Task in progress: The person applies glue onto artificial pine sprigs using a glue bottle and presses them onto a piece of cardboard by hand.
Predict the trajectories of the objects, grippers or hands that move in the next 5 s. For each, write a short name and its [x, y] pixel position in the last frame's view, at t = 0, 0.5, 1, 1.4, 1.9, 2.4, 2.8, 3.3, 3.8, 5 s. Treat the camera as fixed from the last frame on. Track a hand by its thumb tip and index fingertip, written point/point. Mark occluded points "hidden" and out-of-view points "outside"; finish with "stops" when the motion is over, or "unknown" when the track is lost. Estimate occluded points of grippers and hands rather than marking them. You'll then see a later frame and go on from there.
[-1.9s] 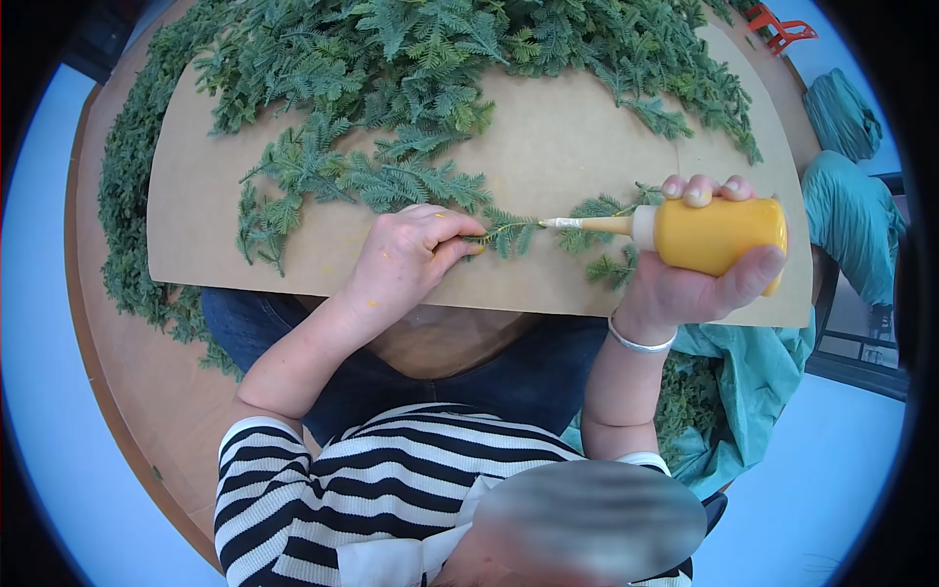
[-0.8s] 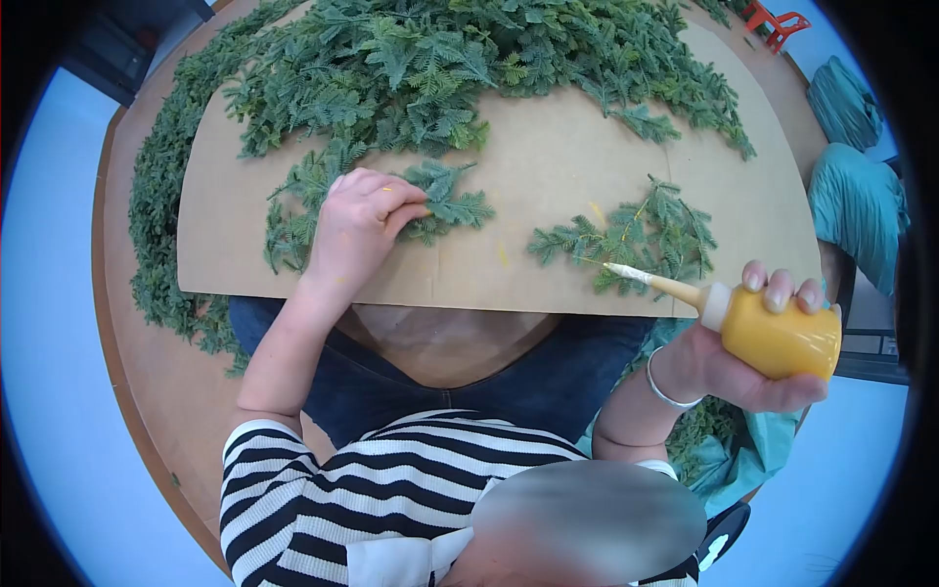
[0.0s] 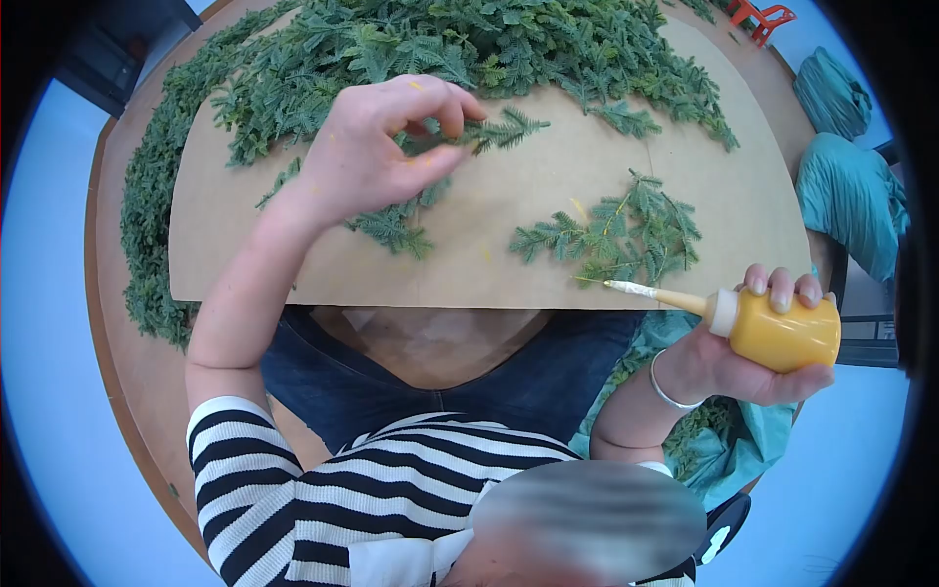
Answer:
yellow glue bottle: [778, 327] [657, 276] [608, 283] [634, 288] [670, 286] [754, 314] [768, 327] [688, 305] [632, 270] [759, 336]
artificial pine sprig: [502, 131] [482, 275] [485, 279] [486, 278] [491, 275] [543, 259] stops
artificial pine sprig: hidden [421, 194] [421, 194] [421, 194] [421, 194] [421, 194] [417, 173] [471, 272] [467, 276] [482, 236]
left hand: [463, 162]/[450, 152] [444, 283]/[441, 257] [446, 282]/[438, 274] [449, 283]/[439, 274] [450, 282]/[437, 273] [506, 263]/[496, 233] [409, 192]/[397, 164] [443, 271]/[463, 271] [439, 276]/[463, 278] [361, 221]/[348, 204]
right hand: [824, 401]/[828, 303] [737, 346]/[746, 238] [670, 342]/[709, 238] [696, 345]/[721, 256] [725, 328]/[748, 260] [791, 395]/[814, 318] [802, 431]/[827, 326] [761, 390]/[767, 265] [707, 331]/[726, 225] [794, 422]/[821, 325]

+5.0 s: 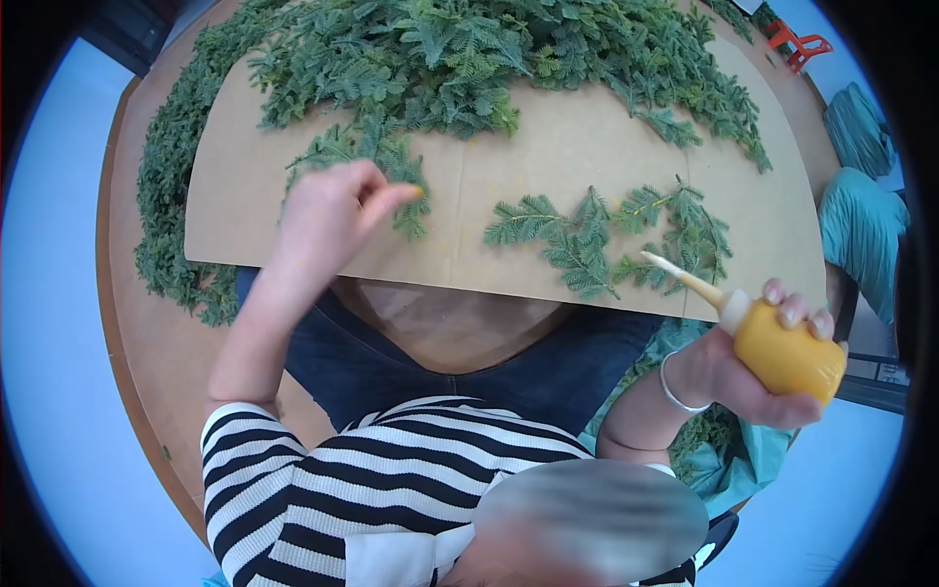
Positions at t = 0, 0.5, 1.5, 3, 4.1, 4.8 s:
yellow glue bottle: [784, 352] [768, 356] [613, 224] [634, 175] [749, 333] [572, 231]
artificial pine sprig: [408, 200] [463, 236] [463, 244] [475, 239] [567, 187] [567, 187]
artificial pine sprig: hidden [413, 166] [413, 166] [413, 166] [450, 240] [432, 265]
left hand: [406, 192]/[393, 174] [432, 263]/[430, 252] [436, 275]/[433, 268] [436, 271]/[432, 264] [421, 258]/[423, 235] [420, 288]/[422, 271]
right hand: [806, 438]/[839, 350] [802, 457]/[836, 342] [688, 265]/[699, 174] [691, 164]/[700, 125] [804, 429]/[822, 301] [631, 262]/[668, 160]

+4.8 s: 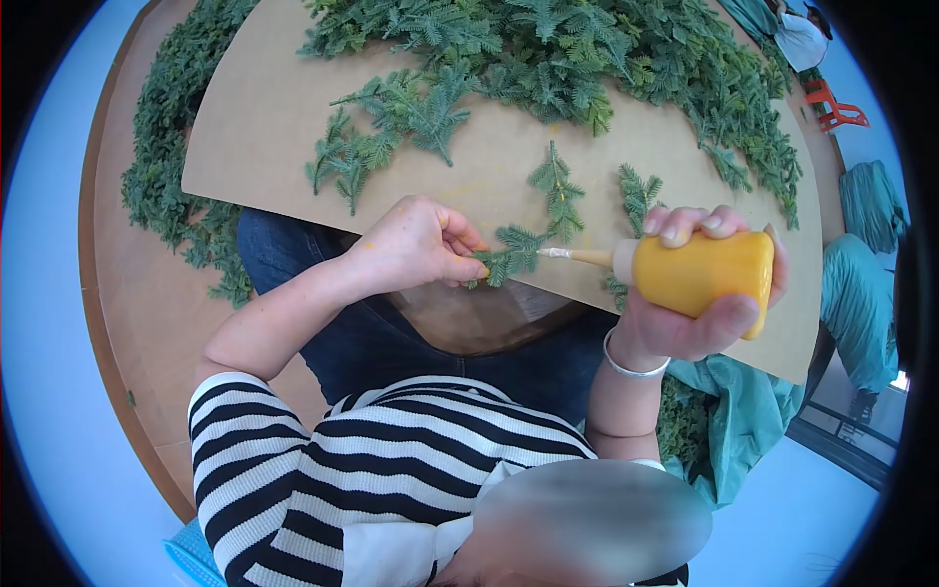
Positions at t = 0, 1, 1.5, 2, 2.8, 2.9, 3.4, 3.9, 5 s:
yellow glue bottle: [697, 273] [783, 388] [780, 364] [681, 279] [720, 278] [729, 276] [779, 368] [774, 360] [779, 353]
artificial pine sprig: [511, 254] [603, 249] stops
artificial pine sprig: [437, 120] [442, 119] [516, 219] [512, 231] [522, 229] [521, 230] [557, 211] stops
artificial pine sprig: hidden hidden [346, 162] [346, 162] [346, 162] [346, 162] [343, 177] [459, 195] [499, 214]
left hand: [477, 272]/[475, 252] [406, 110]/[425, 89] [484, 225]/[480, 205] [483, 255]/[481, 224] [481, 254]/[483, 232] [482, 254]/[483, 232] [327, 165]/[354, 153] [451, 222]/[453, 212] [436, 224]/[449, 209]
right hand: [755, 325]/[784, 240] [795, 474]/[837, 395] [807, 448]/[831, 358] [734, 338]/[776, 255] [769, 312]/[791, 269] [779, 312]/[792, 269] [798, 450]/[827, 373] [798, 452]/[834, 373] [807, 446]/[839, 345]

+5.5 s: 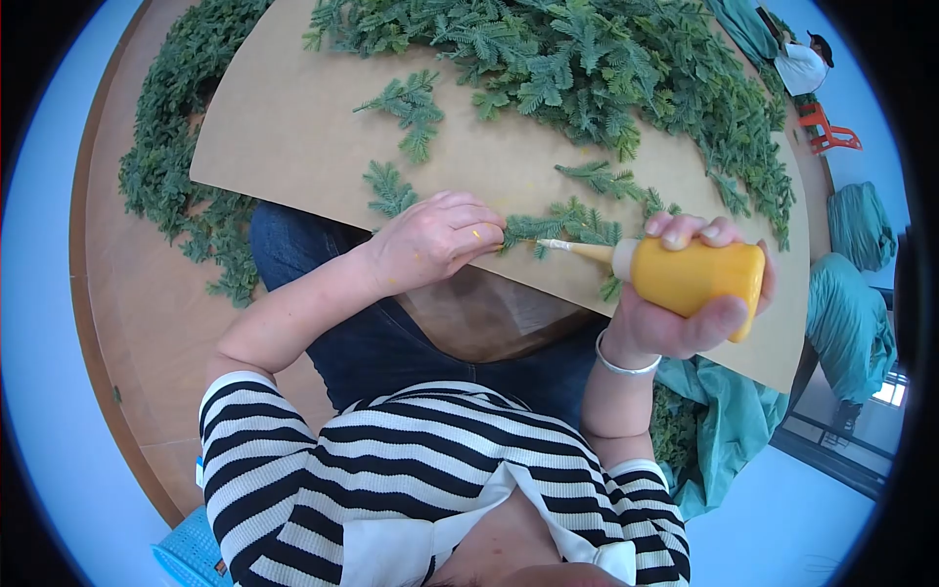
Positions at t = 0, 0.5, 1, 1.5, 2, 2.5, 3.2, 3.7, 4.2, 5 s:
yellow glue bottle: [693, 277] [712, 249] [723, 242] [765, 270] [797, 388] [789, 390] [774, 385] [780, 420] [752, 316] [724, 403]
artificial pine sprig: [618, 280] [618, 280] [618, 280] [618, 280] [618, 280] [618, 280] [618, 280] [618, 280] [663, 289] hidden
artificial pine sprig: [599, 179] [599, 179] [599, 179] [599, 179] [636, 173] [555, 123] [520, 220] [604, 209] [720, 260] hidden
artificial pine sprig: [658, 224] [658, 224] [658, 224] [658, 224] [658, 224] [658, 224] [658, 224] [658, 224] [732, 289] hidden
artificial pine sprig: [584, 223] [584, 223] [584, 223] [584, 223] [584, 223] [584, 223] [584, 223] [584, 223] [709, 306] hidden
artificial pine sprig: [528, 230] [538, 228] [562, 221] [576, 220] [599, 215] [599, 215] [599, 215] [638, 228] [717, 284] hidden
left hand: [489, 250]/[498, 236] [486, 241]/[505, 229] [502, 239]/[543, 221] [516, 237]/[554, 218] [628, 172]/[643, 154] [554, 149]/[561, 117] [479, 227]/[507, 212] [609, 331]/[651, 216] [703, 343]/[751, 306] [382, 230]/[404, 193]
right hand: [746, 326]/[776, 256] [762, 275]/[775, 227] [773, 266]/[776, 222] [805, 302]/[796, 252] [806, 461]/[836, 398] [804, 442]/[820, 391] [796, 440]/[814, 374] [794, 446]/[805, 405] [782, 315]/[764, 293] [749, 406]/[738, 389]

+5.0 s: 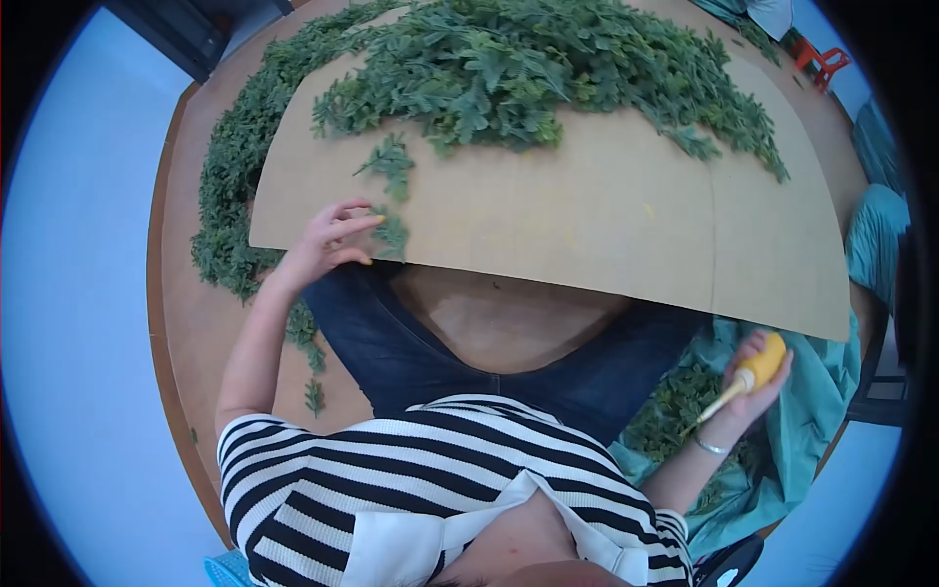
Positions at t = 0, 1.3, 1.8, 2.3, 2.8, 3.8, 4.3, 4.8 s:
yellow glue bottle: [760, 362] [663, 173] [666, 175] [701, 178] [696, 184] [808, 290] [777, 306] [792, 312]
artificial pine sprig: [389, 232] [560, 222] [564, 225] [562, 225] [564, 230] [638, 226] stops
artificial pine sprig: [383, 157] [383, 157] [383, 157] [383, 157] [383, 157] [383, 157] [376, 151] [513, 214]
left hand: [375, 251]/[383, 221] [532, 236]/[531, 206] [532, 233]/[534, 210] [534, 234]/[535, 214] [540, 231]/[569, 202] [588, 221]/[605, 189] [374, 169]/[370, 159] [489, 219]/[495, 196]
right hand: [790, 357]/[772, 341] [734, 190]/[693, 113] [718, 172]/[710, 121] [744, 172]/[742, 141] [746, 193]/[747, 145] [842, 340]/[845, 272] [818, 381]/[832, 277] [833, 375]/[841, 274]

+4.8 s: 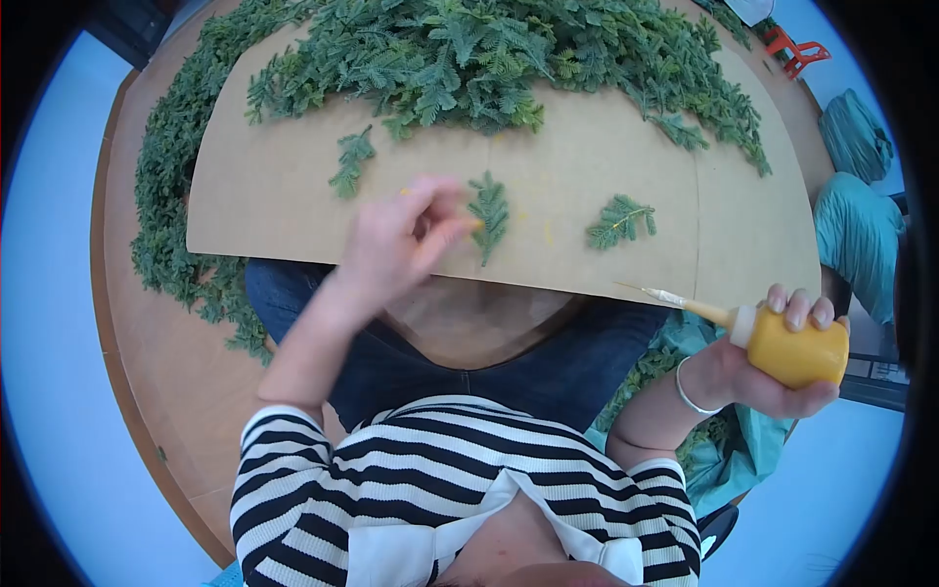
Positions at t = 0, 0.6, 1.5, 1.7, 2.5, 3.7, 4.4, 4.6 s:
yellow glue bottle: [792, 345] [767, 291] [661, 204] [679, 208] [793, 333] [610, 176] [661, 161] [636, 158]
artificial pine sprig: [489, 214] [513, 224] [507, 225] [512, 225] [567, 187] stops
artificial pine sprig: [352, 161] [352, 161] [352, 161] [352, 161] [351, 159] [490, 223] stops
left hand: [463, 224]/[471, 198] [465, 240]/[474, 226] [469, 241]/[469, 230] [470, 240]/[470, 229] [366, 177]/[352, 163] [479, 258]/[467, 206] stops
right hand: [824, 410]/[844, 318] [822, 365]/[829, 256] [720, 221]/[730, 159] [737, 220]/[742, 169] [824, 403]/[842, 319] [662, 168]/[674, 99] [728, 160]/[705, 105] [685, 141]/[687, 100]

